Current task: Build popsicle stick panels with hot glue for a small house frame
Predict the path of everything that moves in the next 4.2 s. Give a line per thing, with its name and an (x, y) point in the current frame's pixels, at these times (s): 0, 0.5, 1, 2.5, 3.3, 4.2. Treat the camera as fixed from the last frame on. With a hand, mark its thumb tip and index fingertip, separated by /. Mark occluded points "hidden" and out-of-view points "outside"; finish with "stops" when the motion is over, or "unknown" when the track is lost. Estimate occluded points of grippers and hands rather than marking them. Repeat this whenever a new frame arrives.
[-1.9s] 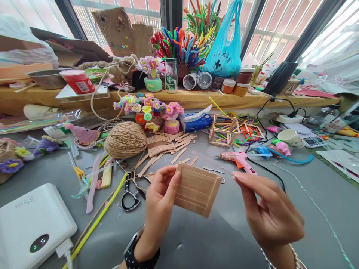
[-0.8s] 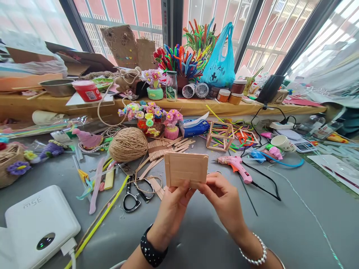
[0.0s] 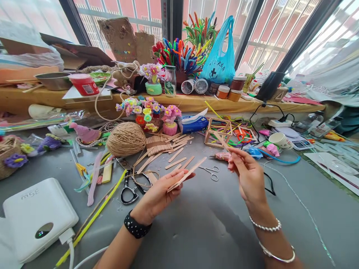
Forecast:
square popsicle stick panel: (187, 175) (186, 184) (182, 179) (179, 186) stops
single wooden popsicle stick: (223, 143) (192, 169) (190, 173) (191, 164) (180, 181) (179, 182)
left hand: (185, 175)/(189, 170) (184, 182)/(191, 181) (165, 184)/(168, 176) (165, 188)/(172, 186) (166, 189)/(168, 192) (165, 190)/(169, 192)
right hand: (232, 155)/(228, 149) (205, 183)/(198, 175) (198, 178)/(197, 180) (201, 161)/(203, 165) (196, 172)/(201, 165) (195, 173)/(199, 167)

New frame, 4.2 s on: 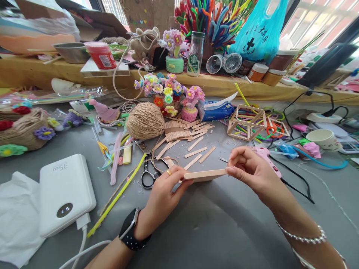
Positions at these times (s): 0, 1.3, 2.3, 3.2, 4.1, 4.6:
square popsicle stick panel: (202, 177) (202, 178) (193, 176) (198, 182) hidden hidden
single wooden popsicle stick: (205, 173) (205, 174) (212, 181) stops
left hand: (188, 180)/(192, 183) (189, 180)/(193, 182) (196, 195)/(206, 187) (197, 199)/(204, 173) unknown
right hand: (227, 167)/(230, 160) (227, 168)/(229, 162) (236, 183)/(237, 187) (216, 207)/(215, 171) (217, 203)/(218, 158) (217, 203)/(216, 160)

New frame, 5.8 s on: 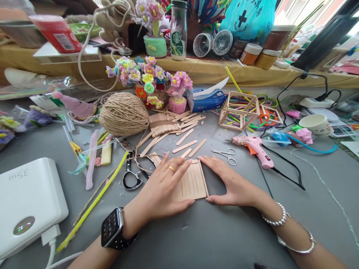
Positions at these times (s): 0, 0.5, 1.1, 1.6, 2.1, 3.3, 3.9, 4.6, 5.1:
square popsicle stick panel: (187, 181) (189, 184) (176, 185) (185, 184) (185, 186) (186, 186) (183, 177) stops
single wooden popsicle stick: (204, 178) (208, 179) (185, 163) (202, 180) (202, 182) (202, 181) (198, 169) (197, 165) (197, 165)
left hand: (190, 199)/(193, 163) (190, 213)/(185, 160) (163, 192)/(188, 161) (186, 203)/(190, 165) (187, 206)/(190, 167) (185, 206)/(193, 173) (185, 193)/(187, 165) (190, 188)/(188, 163) (190, 187)/(189, 164)
right hand: (209, 202)/(201, 159) (226, 232)/(216, 150) (197, 231)/(205, 159) (208, 208)/(202, 156) (206, 208)/(200, 158) (206, 209)/(200, 159) (203, 190)/(200, 159) (203, 172)/(197, 170) (203, 171)/(198, 171)

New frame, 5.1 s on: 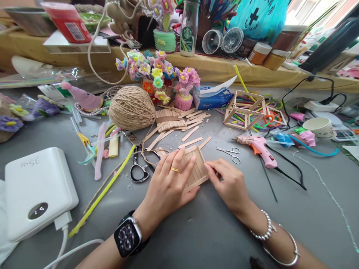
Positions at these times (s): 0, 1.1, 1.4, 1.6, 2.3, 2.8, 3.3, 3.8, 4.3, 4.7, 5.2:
square popsicle stick panel: (188, 170) (188, 170) (188, 170) (188, 170) (188, 170) (188, 170) (191, 175) stops
single wooden popsicle stick: (203, 161) (203, 160) (203, 161) (203, 160) (203, 161) (203, 161) (205, 164) (205, 166) (207, 171) stops
left hand: (196, 182)/(195, 159) (195, 183)/(195, 160) (195, 183)/(196, 160) (195, 183)/(196, 160) (195, 183)/(195, 161) (196, 184)/(195, 161) (197, 188)/(195, 163) (197, 189)/(194, 163) (199, 196)/(197, 168) stops
right hand: (209, 167)/(203, 167) (209, 167)/(203, 167) (210, 167)/(203, 168) (210, 167)/(203, 168) (209, 167)/(203, 168) (209, 167)/(203, 168) (210, 166)/(203, 165) (212, 178)/(213, 183) (213, 176)/(215, 185) (211, 176)/(214, 184) (211, 175)/(212, 183)

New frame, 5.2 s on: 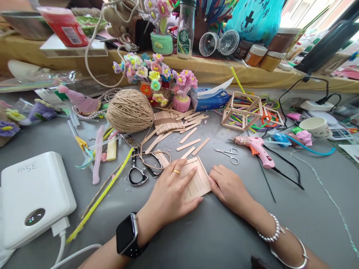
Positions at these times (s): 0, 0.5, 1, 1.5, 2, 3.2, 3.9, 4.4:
square popsicle stick panel: (191, 180) (190, 180) (190, 180) (190, 181) (190, 181) (191, 179) (189, 176) (198, 190)
single wooden popsicle stick: (205, 172) (205, 172) (204, 173) (205, 174) (205, 172) (206, 170) (205, 166) (219, 187)
left hand: (198, 199)/(197, 171) (197, 199)/(196, 172) (196, 199)/(196, 171) (196, 198)/(195, 171) (197, 197)/(196, 171) (196, 195)/(196, 166) (194, 191)/(196, 164) (200, 215)/(201, 170)
right hand: (210, 177)/(211, 186) (208, 176)/(210, 184) (208, 175)/(209, 183) (206, 173)/(209, 180) (206, 172)/(207, 178) (209, 171)/(212, 183) (208, 179)/(217, 193) (217, 191)/(223, 203)

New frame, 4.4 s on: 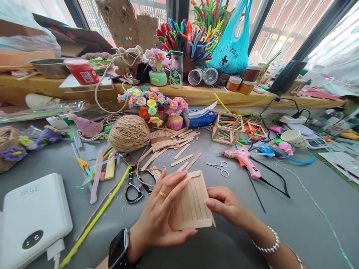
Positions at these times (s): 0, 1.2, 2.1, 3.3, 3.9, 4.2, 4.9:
square popsicle stick panel: (190, 202) (191, 181) (178, 177) (179, 178) stops
single wooden popsicle stick: (208, 197) (204, 170) (194, 190) (198, 189) stops
left hand: (192, 227)/(190, 182) (180, 177)/(187, 179) (186, 187)/(182, 176) (191, 194)/(187, 180) (191, 194)/(186, 176) (192, 193)/(188, 180) (193, 195)/(186, 171)
right hand: (205, 201)/(213, 213) (200, 199)/(198, 192) (186, 205)/(198, 166) (186, 205)/(205, 165) (188, 205)/(206, 165) (187, 208)/(204, 165) (188, 209)/(207, 165)

